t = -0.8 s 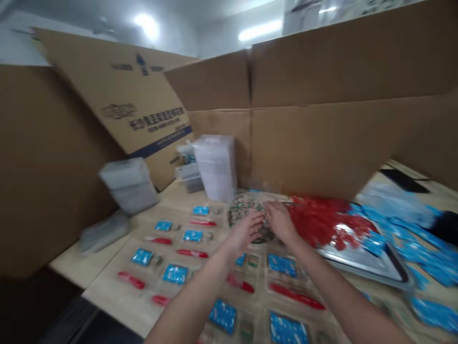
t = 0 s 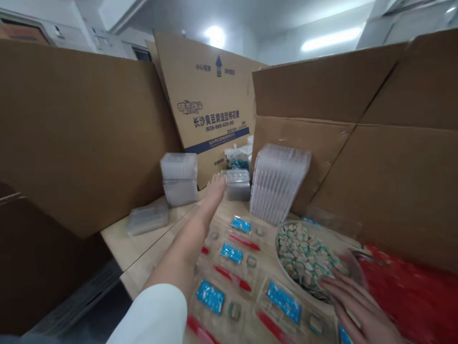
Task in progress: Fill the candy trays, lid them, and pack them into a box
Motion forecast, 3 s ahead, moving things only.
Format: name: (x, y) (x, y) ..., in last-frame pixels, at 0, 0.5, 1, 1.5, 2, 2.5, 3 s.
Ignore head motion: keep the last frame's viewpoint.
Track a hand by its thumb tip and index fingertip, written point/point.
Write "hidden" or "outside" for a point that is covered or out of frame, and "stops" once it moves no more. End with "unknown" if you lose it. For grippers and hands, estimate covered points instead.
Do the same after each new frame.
clear plastic insert: (233, 174) (236, 207) (319, 321) (341, 330) (320, 304) (296, 251) (321, 267)
left hand: (228, 185)/(226, 179) (231, 232)/(234, 235) (292, 272)/(301, 258) (375, 320)/(328, 254) (358, 305)/(310, 244) (319, 265)/(289, 221) unknown
right hand: (332, 301)/(318, 284) (300, 274)/(291, 254) (339, 298)/(331, 296) (358, 294)/(341, 285) (345, 282)/(334, 283) (342, 253)/(341, 255) (339, 255)/(329, 256)

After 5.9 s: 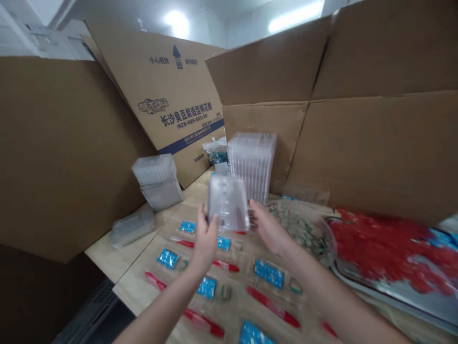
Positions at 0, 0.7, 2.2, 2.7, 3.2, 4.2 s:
stack of clear plastic inserts: (228, 203) (273, 265) hidden (197, 199) stops
clear plastic insert: hidden hidden (305, 228) (297, 229) (287, 228) (294, 226)
left hand: (215, 214)/(204, 202) (297, 273)/(281, 238) unknown
right hand: (253, 205)/(248, 203) (302, 253)/(297, 260) (337, 217)/(332, 217) (315, 216)/(312, 222) (299, 225)/(295, 229) unknown

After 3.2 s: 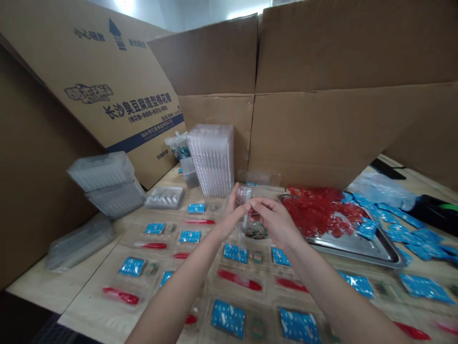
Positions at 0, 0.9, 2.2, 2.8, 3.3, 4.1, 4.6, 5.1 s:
clear plastic insert: hidden (212, 198) (162, 198) (221, 229) (213, 314) hidden hidden hidden
metal tray of red candies: (338, 225) (338, 225) (338, 225) (338, 225) (338, 225) (338, 225) (322, 220) (331, 224)
left hand: (247, 203)/(239, 186) (233, 200)/(222, 185) (160, 198)/(159, 191) (219, 236)/(219, 211) (188, 278)/(233, 257) (274, 325)/(265, 286) (312, 246)/(310, 231) (313, 247)/(310, 232)

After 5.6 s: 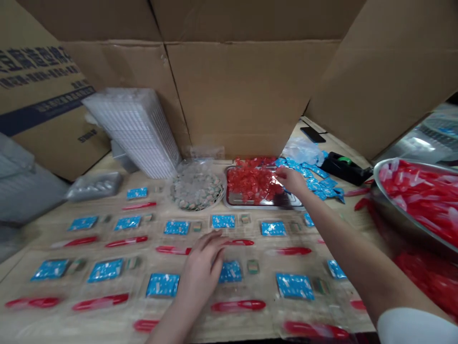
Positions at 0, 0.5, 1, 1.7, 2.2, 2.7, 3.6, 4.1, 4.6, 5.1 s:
red wrapped candy: (276, 174) (232, 249) (232, 275) (235, 275) (255, 288) (273, 324) outside (260, 336) (243, 262) (242, 257)
left hand: (221, 250)/(230, 240) (230, 250)/(229, 246) (230, 284)/(226, 286) (223, 286)/(232, 289) unknown
right hand: (276, 178)/(273, 176) (235, 257)/(229, 245) (235, 284)/(230, 268) (238, 286)/(236, 275) (259, 288)/(259, 300) outside outside outside/(256, 324) (243, 265)/(239, 258) (242, 264)/(237, 259)

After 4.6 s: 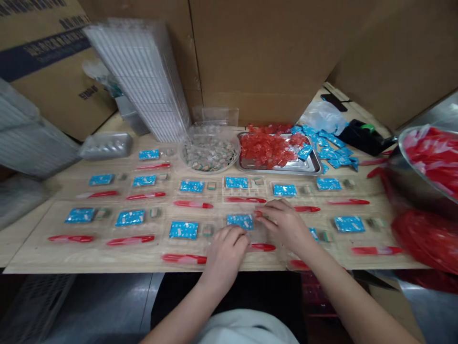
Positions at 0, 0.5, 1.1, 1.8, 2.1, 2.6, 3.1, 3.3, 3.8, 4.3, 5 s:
red wrapped candy: hidden hidden hidden hidden (273, 151) (252, 217) (252, 219) (252, 219) (251, 218) (251, 220) (257, 221)
left hand: (248, 245)/(249, 244) (249, 245)/(255, 241) (249, 241)/(249, 233) (253, 253)/(260, 247) (247, 253)/(255, 244) (247, 255)/(253, 249) (245, 255)/(253, 248) stops
right hand: (258, 217)/(254, 211) (259, 214)/(253, 211) (262, 216)/(258, 213) (272, 161)/(272, 160) (273, 154)/(272, 150) (257, 219)/(245, 214) (256, 220)/(255, 225) (257, 225)/(256, 230) (256, 221)/(250, 224) (259, 222)/(249, 219) (279, 167)/(275, 167)

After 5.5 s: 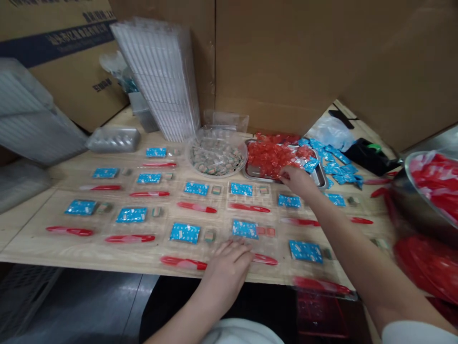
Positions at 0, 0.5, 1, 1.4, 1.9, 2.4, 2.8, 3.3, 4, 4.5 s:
red wrapped candy: (281, 177) (253, 228) (246, 237) (258, 257) (248, 230) (253, 233) stops
red wrapped candy: hidden hidden hidden hidden hidden (279, 171) (258, 217) (243, 232) stops
left hand: (247, 265)/(257, 260) (251, 227)/(249, 222) (248, 242)/(244, 231) (252, 262)/(245, 255) (244, 261)/(250, 260) (253, 267)/(258, 262) (252, 268)/(257, 264) (252, 264)/(255, 264) (253, 266)/(258, 265) (248, 254)/(254, 241)
right hand: (282, 176)/(279, 176) (258, 237)/(249, 226) (258, 244)/(247, 243) (264, 259)/(256, 251) (250, 232)/(251, 229) (277, 175)/(276, 170) (262, 214)/(256, 213) (250, 223)/(245, 220) (260, 203)/(256, 205) (260, 204)/(261, 208)

